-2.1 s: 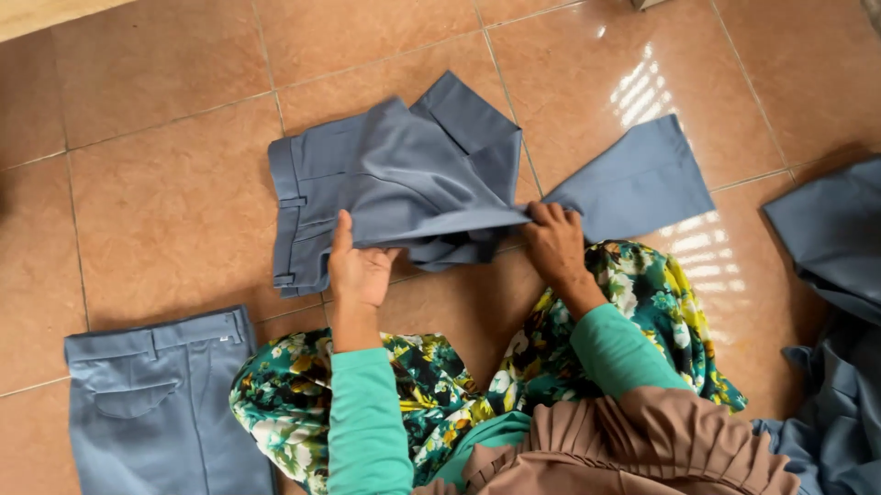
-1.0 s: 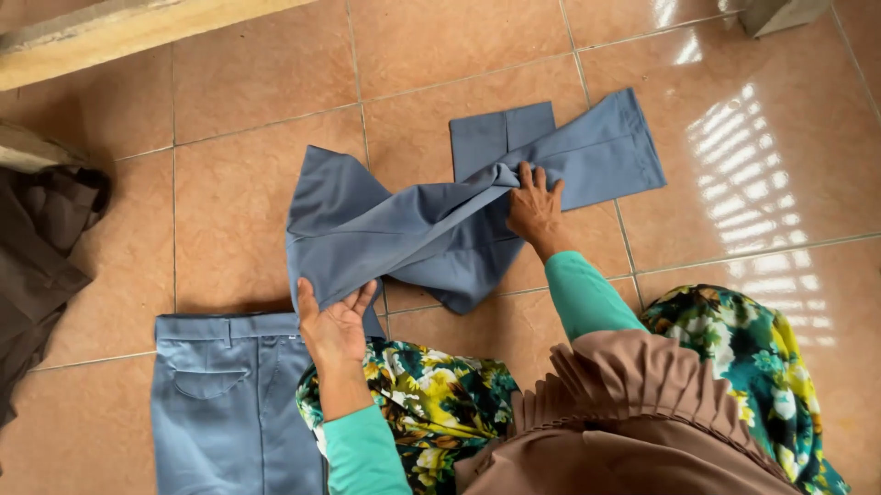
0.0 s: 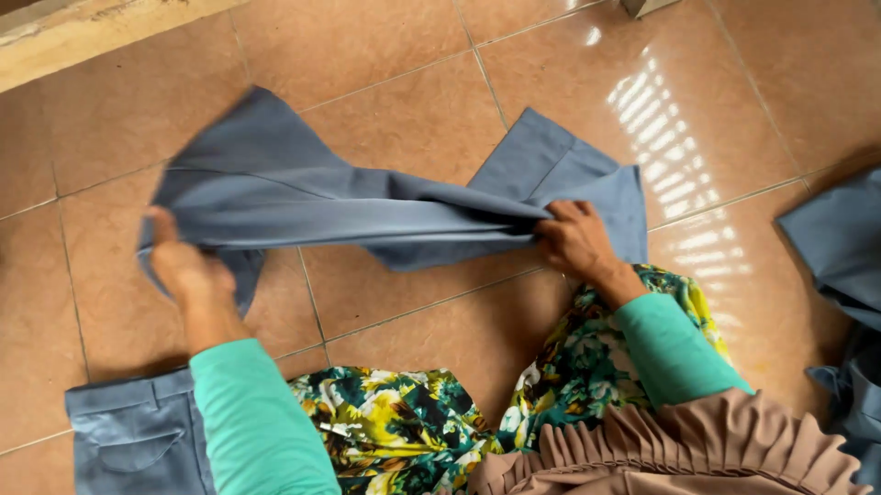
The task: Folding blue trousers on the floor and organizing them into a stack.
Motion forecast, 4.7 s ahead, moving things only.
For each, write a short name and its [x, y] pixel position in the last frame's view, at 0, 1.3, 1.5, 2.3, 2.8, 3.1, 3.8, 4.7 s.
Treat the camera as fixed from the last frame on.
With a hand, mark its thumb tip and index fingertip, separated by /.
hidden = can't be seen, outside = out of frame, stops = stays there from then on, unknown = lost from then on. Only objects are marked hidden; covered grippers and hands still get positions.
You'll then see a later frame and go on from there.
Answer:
blue trousers: [379, 209] [371, 245] [374, 247] [353, 241] [396, 175] [387, 233] [407, 237] [396, 238]
left hand: [156, 207]/[175, 197] [407, 294]/[410, 291] [397, 272]/[408, 271] [300, 241]/[331, 244] [266, 205]/[272, 194] [346, 275]/[349, 291] [432, 291]/[433, 286] [428, 297]/[429, 298]
right hand: [545, 241]/[536, 232] [509, 220]/[501, 219] [504, 260]/[500, 264] [455, 293]/[453, 260] [607, 134]/[583, 131] [598, 248]/[575, 230] [592, 185]/[600, 178] [583, 226]/[625, 213]

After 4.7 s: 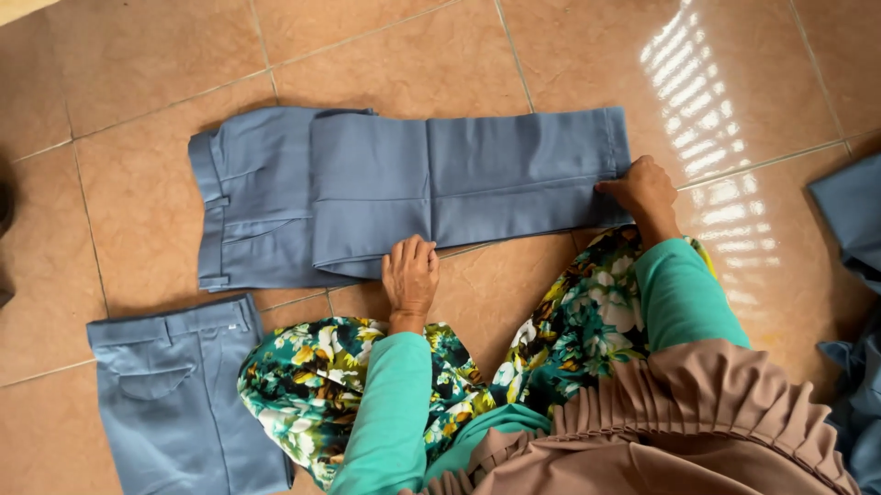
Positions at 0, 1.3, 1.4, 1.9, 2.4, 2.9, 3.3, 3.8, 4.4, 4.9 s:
blue trousers: [399, 190] [456, 165] [443, 164] [422, 177] [425, 172] [416, 194] [446, 205] [443, 232] [439, 225] [427, 232]
left hand: [429, 250]/[430, 251] [516, 164]/[526, 162] [443, 173]/[471, 170] [444, 212]/[421, 199] [478, 200]/[457, 170] [463, 237]/[441, 206] [494, 256]/[475, 228] [332, 244]/[365, 253] [382, 263]/[357, 239] [402, 272]/[376, 253]
right hand: [594, 185]/[640, 173] [606, 93]/[631, 12] [530, 139]/[531, 73] [600, 143]/[606, 127] [534, 162]/[548, 126] [595, 184]/[615, 156] [615, 174]/[616, 132] [388, 238]/[401, 186] [493, 246]/[493, 222] [480, 219]/[486, 189]

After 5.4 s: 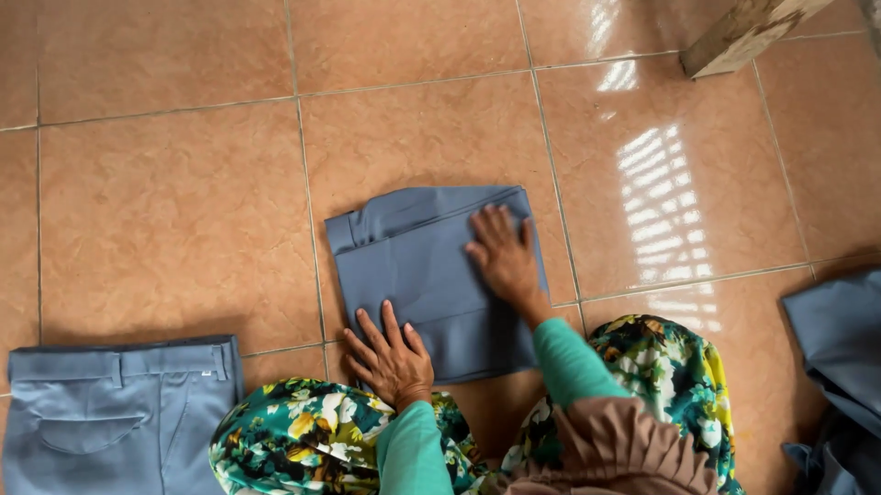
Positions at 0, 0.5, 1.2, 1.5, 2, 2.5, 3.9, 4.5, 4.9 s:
blue trousers: [438, 282] [437, 277] [449, 291] [449, 325] [417, 333] [428, 305] outside [99, 489] outside
left hand: [404, 325]/[385, 303] [402, 321]/[381, 299] [413, 325]/[376, 322] [412, 358]/[374, 340] [453, 315]/[412, 270] [440, 352]/[428, 352] outside outside [141, 462]/[83, 477]
right hand: [468, 246]/[475, 215] [470, 315]/[479, 282] [479, 368]/[492, 298] [486, 374]/[487, 308] [482, 341]/[473, 328] [488, 332]/[490, 317] [211, 376]/[225, 328] [201, 365]/[205, 329] [183, 386]/[165, 353]

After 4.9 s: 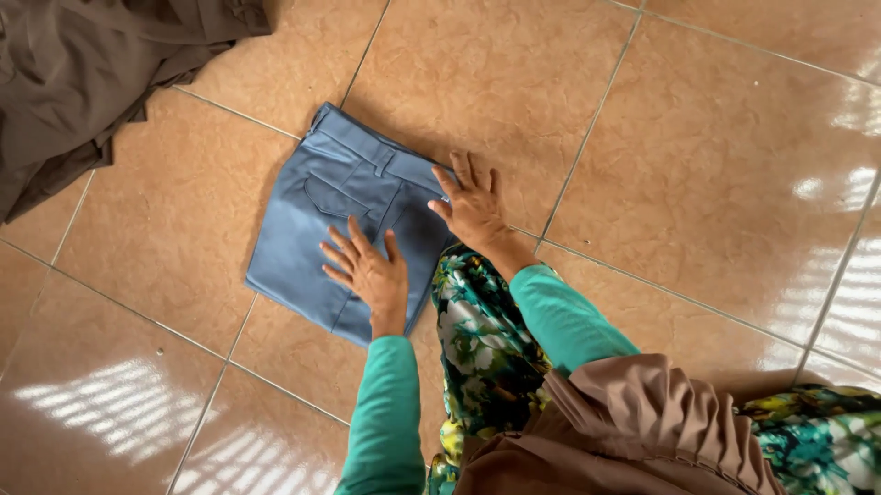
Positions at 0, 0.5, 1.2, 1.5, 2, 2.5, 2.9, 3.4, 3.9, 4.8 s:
blue trousers: [351, 227] [386, 226] stops
left hand: [388, 235]/[351, 220] [523, 179]/[496, 158] [697, 230]/[677, 189] [780, 266]/[764, 222] outside outside outside outside outside outside
right hand: [433, 199]/[436, 166] [553, 188]/[574, 156] [727, 244]/[763, 221] [807, 276]/[844, 258] outside outside outside outside outside outside

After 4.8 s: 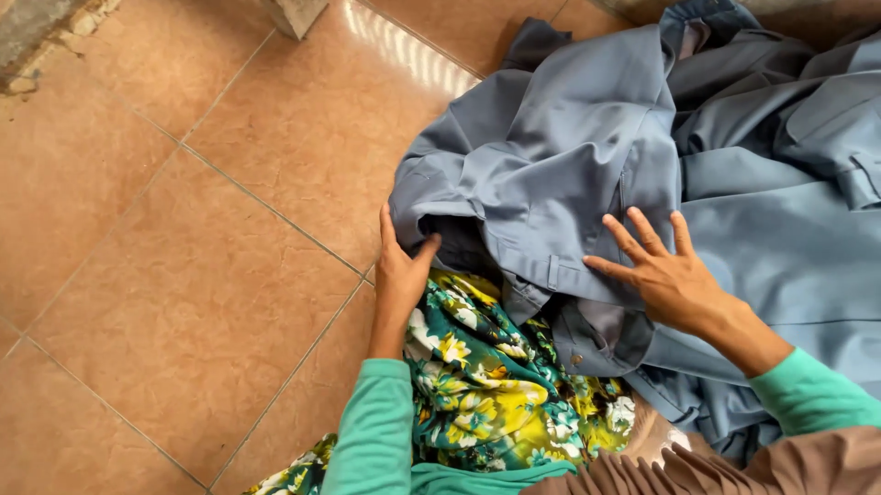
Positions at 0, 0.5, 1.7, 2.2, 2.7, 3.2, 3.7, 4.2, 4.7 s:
blue trousers: [551, 172] [484, 181] [456, 135] [450, 134] [410, 158] [388, 176] [374, 175] [342, 185] [339, 186]
left hand: [436, 237]/[383, 204] [323, 284]/[281, 266] [351, 289]/[352, 284] [335, 261]/[343, 265] [261, 269]/[263, 265] [232, 284]/[254, 278] [209, 264]/[169, 255] [118, 251]/[70, 237] [114, 260]/[74, 248]
right hand: [664, 281]/[587, 257] [618, 199]/[620, 167] [364, 142]/[358, 124] [381, 109]/[381, 103] [317, 156]/[306, 146] [318, 286]/[302, 280] [431, 187]/[427, 196] [414, 214]/[409, 202] [397, 232]/[403, 227]

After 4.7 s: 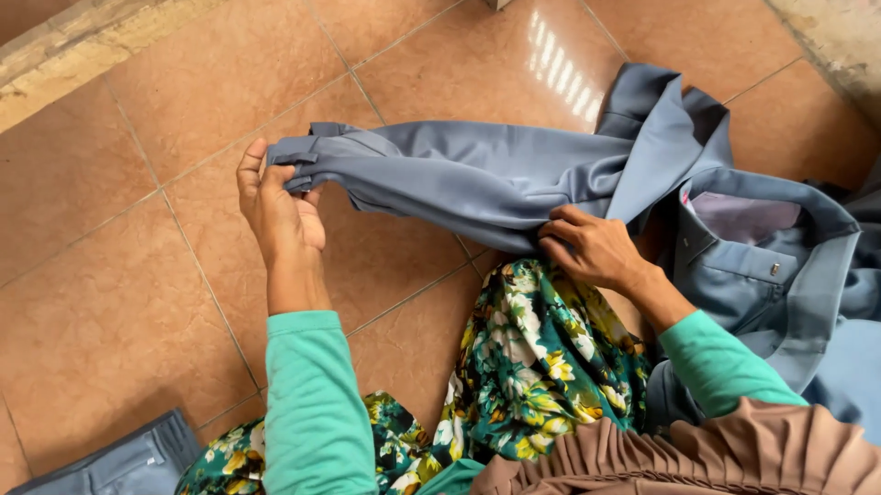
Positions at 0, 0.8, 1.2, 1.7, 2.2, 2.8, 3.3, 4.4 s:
blue trousers: [516, 176] [454, 192] [406, 226] [316, 261] [292, 271] [244, 302] [272, 317] [247, 312]
left hand: [288, 167]/[259, 143] [239, 288]/[211, 282] [221, 367]/[197, 352] [271, 313]/[326, 316] [193, 331]/[223, 319] [57, 388]/[94, 358] [243, 374]/[279, 369] [196, 363]/[231, 367]
right hand: [541, 239]/[545, 236] [463, 247]/[462, 250] [409, 283]/[406, 285] [315, 334]/[313, 334] [393, 303]/[397, 295] [375, 311]/[354, 310] [378, 322]/[363, 313] [447, 290]/[412, 281]

